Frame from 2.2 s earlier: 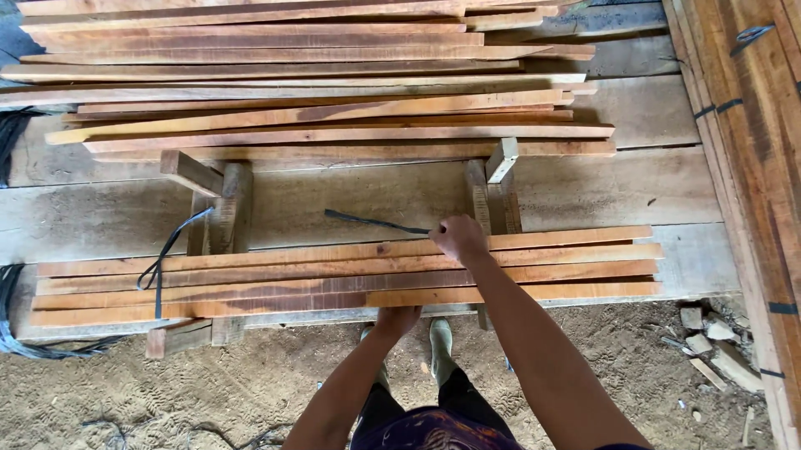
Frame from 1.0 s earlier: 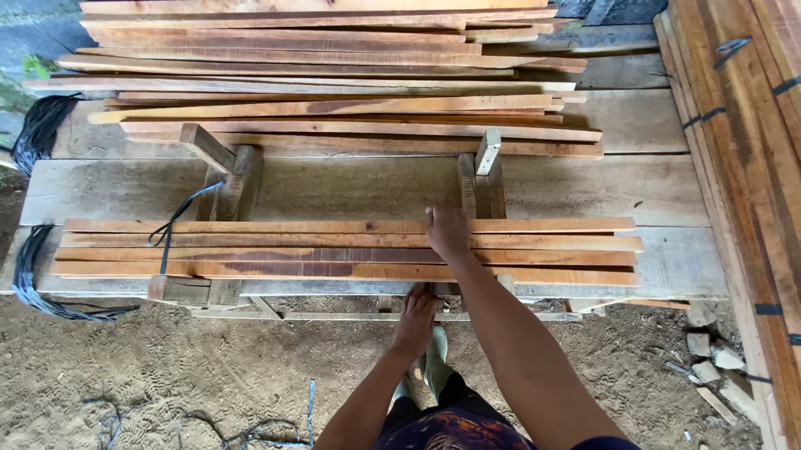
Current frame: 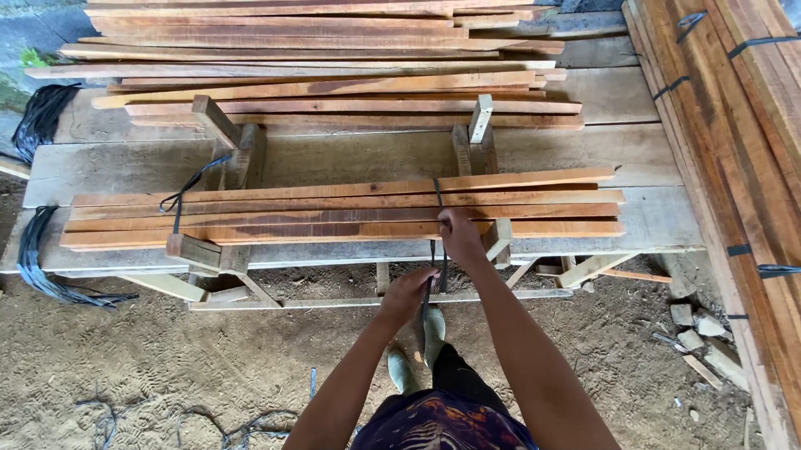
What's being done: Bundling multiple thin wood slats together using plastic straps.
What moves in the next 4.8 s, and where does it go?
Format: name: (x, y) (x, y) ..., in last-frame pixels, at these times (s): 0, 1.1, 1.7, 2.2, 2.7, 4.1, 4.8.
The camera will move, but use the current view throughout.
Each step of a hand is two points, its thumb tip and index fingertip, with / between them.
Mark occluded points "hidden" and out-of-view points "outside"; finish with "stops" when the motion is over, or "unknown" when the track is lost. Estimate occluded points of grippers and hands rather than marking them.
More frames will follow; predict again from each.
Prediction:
black plastic strap: (442, 231) (447, 170) (447, 178) (448, 183) (442, 195) (447, 196) (441, 178)
left hand: (426, 280)/(439, 267) (448, 162)/(445, 174) (449, 151)/(440, 161) (456, 153)/(452, 151) (444, 175)/(448, 180) (439, 133)/(445, 154) (434, 160)/(443, 179)
right hand: (443, 223)/(442, 218) (448, 142)/(456, 156) (454, 147)/(445, 150) (454, 146)/(452, 155) (467, 168)/(462, 170) (446, 141)/(441, 146) (416, 138)/(421, 155)

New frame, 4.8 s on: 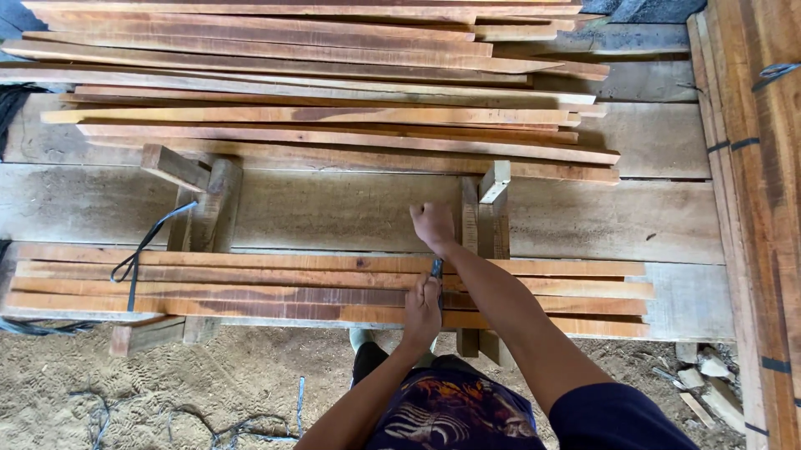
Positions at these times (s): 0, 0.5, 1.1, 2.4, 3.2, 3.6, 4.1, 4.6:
black plastic strap: (438, 275) (441, 292) stops
left hand: (429, 274)/(438, 296) (435, 282)/(435, 303) (426, 287)/(435, 302) (425, 273)/(431, 297) (430, 278)/(434, 296) (419, 243)/(421, 256) (409, 231)/(419, 240) (418, 257)/(427, 255)
right hand: (415, 207)/(420, 228) (413, 222)/(421, 236) (420, 216)/(426, 233) (419, 211)/(425, 228) (423, 209)/(431, 228) (479, 235)/(475, 249) (458, 294)/(438, 272) (457, 292)/(440, 272)

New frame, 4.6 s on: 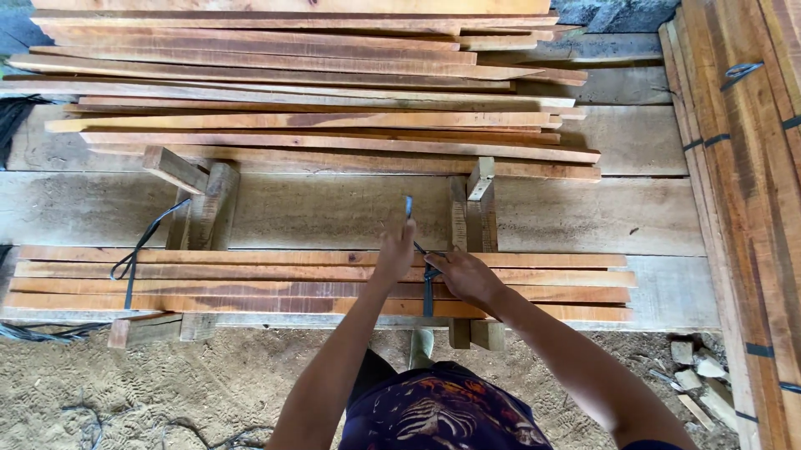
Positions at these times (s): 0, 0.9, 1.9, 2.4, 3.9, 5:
left hand: (404, 240)/(413, 237) (430, 243)/(428, 238) (433, 246)/(428, 248) (436, 251)/(428, 248) (424, 254)/(430, 248) (423, 249)/(427, 244)
right hand: (443, 274)/(427, 254) (459, 246)/(448, 236) (439, 256)/(437, 233) (436, 258)/(434, 249) (434, 251)/(432, 253) (424, 241)/(434, 248)

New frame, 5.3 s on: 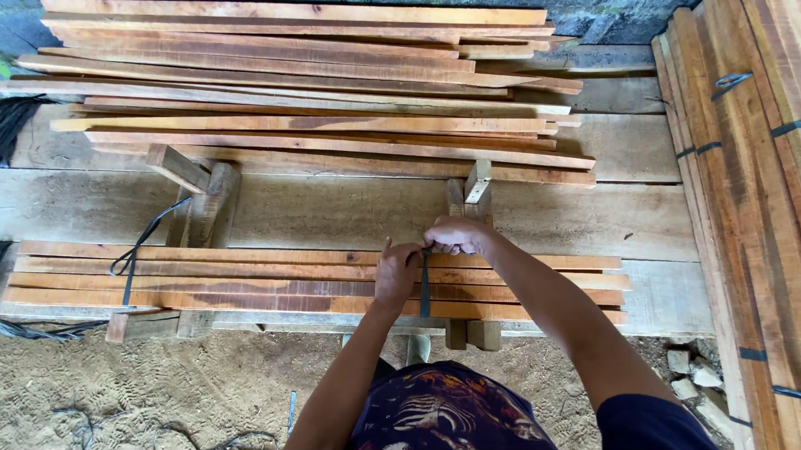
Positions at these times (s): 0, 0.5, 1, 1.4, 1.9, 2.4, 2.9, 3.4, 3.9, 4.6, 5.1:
bundle of thin wood slats: (317, 281) (317, 281) (317, 281) (317, 281) (317, 281) (317, 281) (305, 275) (288, 276) (284, 285) (297, 284) (296, 282)
black plastic strap: (424, 279) (426, 279) (426, 281) (424, 282) (426, 282) (442, 273) stops
left hand: (420, 252)/(422, 249) (429, 253)/(426, 254) (419, 255)/(420, 260) (419, 261)/(421, 274) (414, 266)/(410, 271) (292, 250)/(285, 242) (288, 245)/(285, 245) (287, 248)/(281, 253) (280, 269)/(275, 242) (254, 287)/(259, 259) (256, 289)/(262, 256)
right hand: (428, 245)/(436, 243) (426, 240)/(433, 244) (420, 220)/(429, 226) (414, 219)/(419, 214) (416, 222)/(424, 227) (399, 239)/(411, 238) (347, 252)/(369, 248) (320, 251)/(352, 256) (341, 255)/(350, 245) (374, 299)/(347, 262) (373, 302)/(348, 261)

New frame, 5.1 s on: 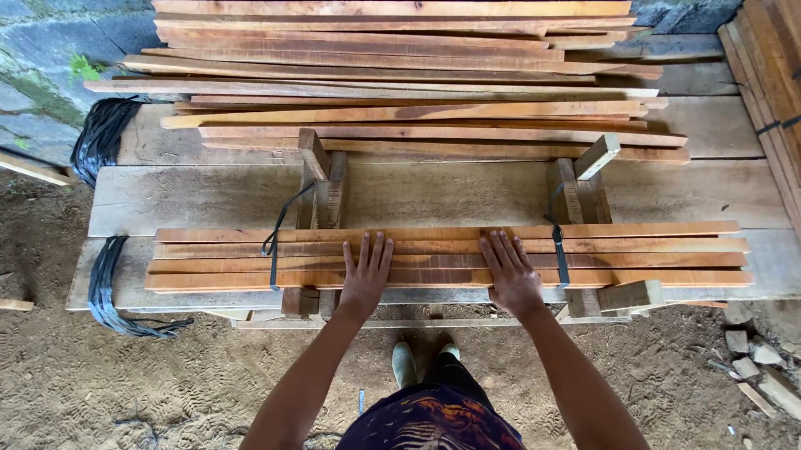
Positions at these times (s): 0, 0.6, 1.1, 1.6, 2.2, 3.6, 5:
bundle of thin wood slats: (446, 257) (436, 242) (439, 223) (445, 225) (442, 225) (453, 222) (455, 222)
black plastic strap: (559, 250) (559, 234) (570, 218) (568, 218) (564, 217) hidden hidden
left hand: (374, 275)/(390, 239) (371, 262)/(385, 225) (366, 233)/(381, 208) (413, 235)/(398, 214) (406, 230)/(395, 214) (582, 242)/(562, 206) (576, 234)/(577, 206)
right hand: (496, 281)/(481, 239) (497, 262)/(476, 221) (485, 233)/(486, 205) (457, 238)/(476, 214) (454, 233)/(472, 214) (665, 237)/(662, 210) (647, 236)/(649, 215)

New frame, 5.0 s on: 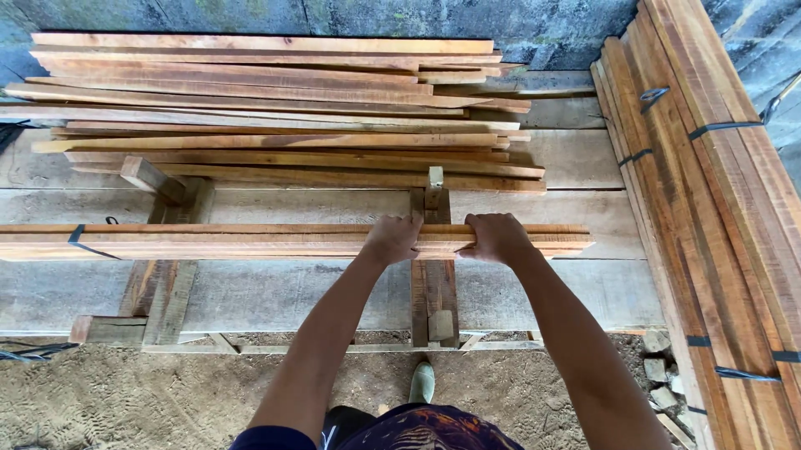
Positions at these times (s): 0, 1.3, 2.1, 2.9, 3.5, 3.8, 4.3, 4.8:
bundle of thin wood slats: (257, 241) (293, 241) (283, 240) (274, 250) (230, 243) (230, 244) (235, 242) (252, 237)
black plastic strap: hidden (396, 233) (389, 231) (362, 248) (290, 237) (286, 239) (290, 235) (316, 229)
left hand: (412, 253)/(411, 225) (256, 255)/(246, 232) (252, 257)/(241, 231) (171, 260)/(170, 237) (93, 256)/(68, 236) outside/(1, 203) (27, 231)/(50, 233) (21, 229)/(49, 231)
right hand: (465, 254)/(472, 233) (317, 254)/(341, 232) (318, 253)/(342, 232) (226, 263)/(257, 240) (135, 257)/(175, 232) (137, 255)/(174, 231) (41, 254)/(77, 225) (80, 254)/(107, 221)

